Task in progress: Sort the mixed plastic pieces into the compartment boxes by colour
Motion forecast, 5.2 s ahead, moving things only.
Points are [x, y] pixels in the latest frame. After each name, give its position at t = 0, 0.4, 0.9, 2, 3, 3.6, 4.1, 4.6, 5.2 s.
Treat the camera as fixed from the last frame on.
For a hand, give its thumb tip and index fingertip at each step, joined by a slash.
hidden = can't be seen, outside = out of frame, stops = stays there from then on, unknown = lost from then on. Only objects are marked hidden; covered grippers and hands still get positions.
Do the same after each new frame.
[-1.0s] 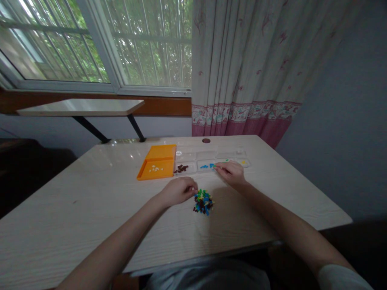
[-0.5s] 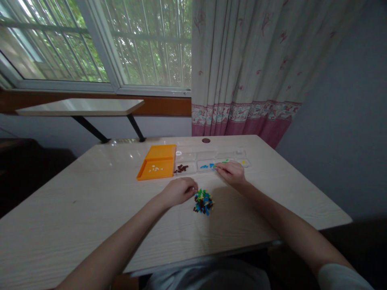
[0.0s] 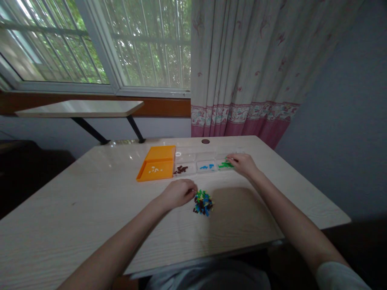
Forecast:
small green plastic piece: hidden hidden [201, 181] [200, 181] [221, 165] [226, 160] hidden hidden hidden
small blue plastic piece: hidden hidden hidden hidden [194, 194] [194, 195] [194, 195] [195, 192] [199, 186]
left hand: [194, 192]/[196, 194] [195, 193]/[195, 195] [200, 183]/[198, 182] [202, 182]/[200, 183] [190, 193]/[192, 194] [190, 194]/[192, 194] [191, 194]/[192, 196] [192, 192]/[192, 194] [196, 187]/[197, 186]
right hand: [228, 159]/[226, 159] [228, 160]/[225, 159] [204, 184]/[203, 180] [203, 183]/[202, 180] [219, 167]/[218, 163] [227, 160]/[225, 159] [219, 168]/[216, 167] [205, 189]/[201, 188] [201, 189]/[200, 185]

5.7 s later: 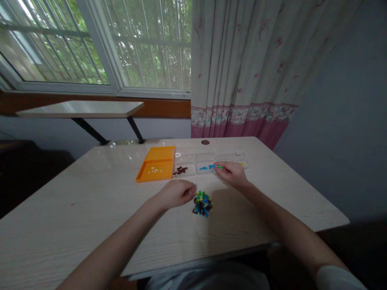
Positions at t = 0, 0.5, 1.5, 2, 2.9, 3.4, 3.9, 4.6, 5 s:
small brown plastic piece: hidden hidden hidden hidden [199, 186] [190, 174] [188, 171] hidden hidden
small blue plastic piece: hidden hidden hidden hidden hidden hidden hidden [205, 196] [201, 185]
left hand: [193, 193]/[191, 197] [192, 193]/[189, 197] [189, 195]/[192, 197] [191, 193]/[194, 195] [197, 188]/[197, 188] [188, 176]/[189, 176] [185, 173]/[186, 172] [175, 167]/[175, 166] [200, 187]/[202, 187]
right hand: [215, 168]/[214, 166] [215, 168]/[214, 164] [207, 187]/[205, 187] [205, 191]/[202, 188] [202, 189]/[200, 186] [206, 197]/[208, 194] [208, 199]/[208, 195] [209, 199]/[206, 196] [202, 186]/[202, 183]

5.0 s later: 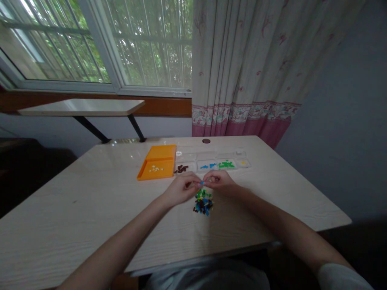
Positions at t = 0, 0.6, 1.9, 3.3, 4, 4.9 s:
small blue plastic piece: [202, 184] [200, 186] [213, 166] [211, 166] hidden hidden
small green plastic piece: hidden hidden hidden hidden [200, 184] [209, 169]
left hand: [201, 185]/[203, 185] [198, 188]/[199, 187] [195, 191]/[200, 191] [197, 192]/[201, 192] [200, 186]/[199, 188] [199, 189]/[205, 189]
right hand: [203, 184]/[203, 182] [203, 188]/[202, 185] [215, 170]/[213, 166] [214, 169]/[211, 167] [203, 188]/[200, 183] [211, 174]/[209, 171]

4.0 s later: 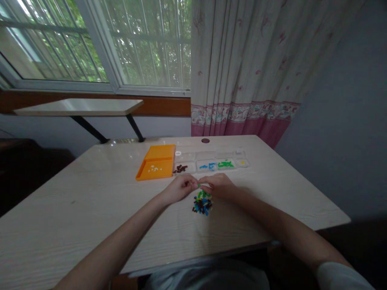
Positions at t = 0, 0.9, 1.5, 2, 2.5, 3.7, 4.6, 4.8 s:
small green plastic piece: [199, 184] [209, 169] [219, 167] [225, 157] hidden hidden hidden hidden
small green plastic piece: hidden hidden hidden hidden hidden [203, 176] [218, 164] [221, 161]
left hand: [199, 185]/[198, 188] [198, 189]/[204, 189] [193, 188]/[198, 188] [193, 189]/[195, 189] [194, 190]/[195, 190] [196, 184]/[199, 183] [200, 192]/[204, 193] [200, 191]/[203, 193]
right hand: [203, 188]/[199, 183] [211, 174]/[209, 171] [216, 169]/[214, 166] [226, 159]/[224, 156] [228, 160]/[225, 157] [206, 178]/[204, 175] [218, 166]/[217, 163] [222, 163]/[220, 159]

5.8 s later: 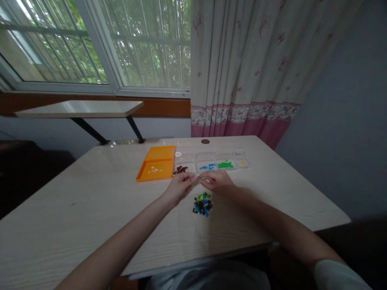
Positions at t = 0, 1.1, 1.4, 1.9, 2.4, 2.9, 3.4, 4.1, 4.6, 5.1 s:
small green plastic piece: [198, 179] [218, 164] [220, 163] [218, 164] [219, 163] [225, 160] hidden hidden hidden hidden
left hand: [199, 177]/[198, 181] [196, 189]/[199, 190] [195, 192]/[198, 194] [194, 193]/[197, 195] [195, 194]/[197, 196] [195, 192]/[196, 195] [193, 193]/[196, 193] [196, 192]/[197, 195] [200, 180]/[200, 184] [200, 181]/[199, 185]
right hand: [201, 181]/[200, 178] [219, 167]/[218, 166] [221, 165]/[220, 165] [219, 167]/[219, 167] [221, 166]/[220, 165] [228, 161]/[225, 159] [214, 174]/[211, 174] [209, 183]/[205, 183] [201, 183]/[200, 181] [202, 184]/[200, 182]

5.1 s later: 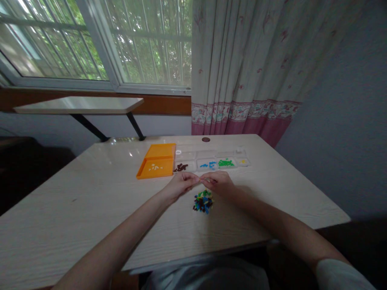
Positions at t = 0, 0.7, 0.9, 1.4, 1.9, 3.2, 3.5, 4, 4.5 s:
small yellow plastic piece: [200, 179] [216, 165] [220, 162] [219, 162] [243, 157] hidden hidden hidden hidden
small blue plastic piece: hidden hidden hidden hidden hidden [200, 183] [200, 181] [215, 164] [215, 163]
left hand: [200, 179]/[199, 183] [197, 190]/[197, 191] [193, 193]/[196, 195] [193, 193]/[196, 196] [193, 191]/[195, 194] [197, 183]/[198, 184] [197, 184]/[198, 184] [190, 196]/[194, 197] [190, 196]/[194, 197]
right hand: [202, 181]/[200, 180] [214, 165]/[214, 165] [219, 162]/[219, 162] [218, 163]/[217, 163] [242, 156]/[242, 156] [202, 185]/[201, 184] [204, 183]/[202, 182] [217, 166]/[213, 165] [217, 166]/[214, 164]

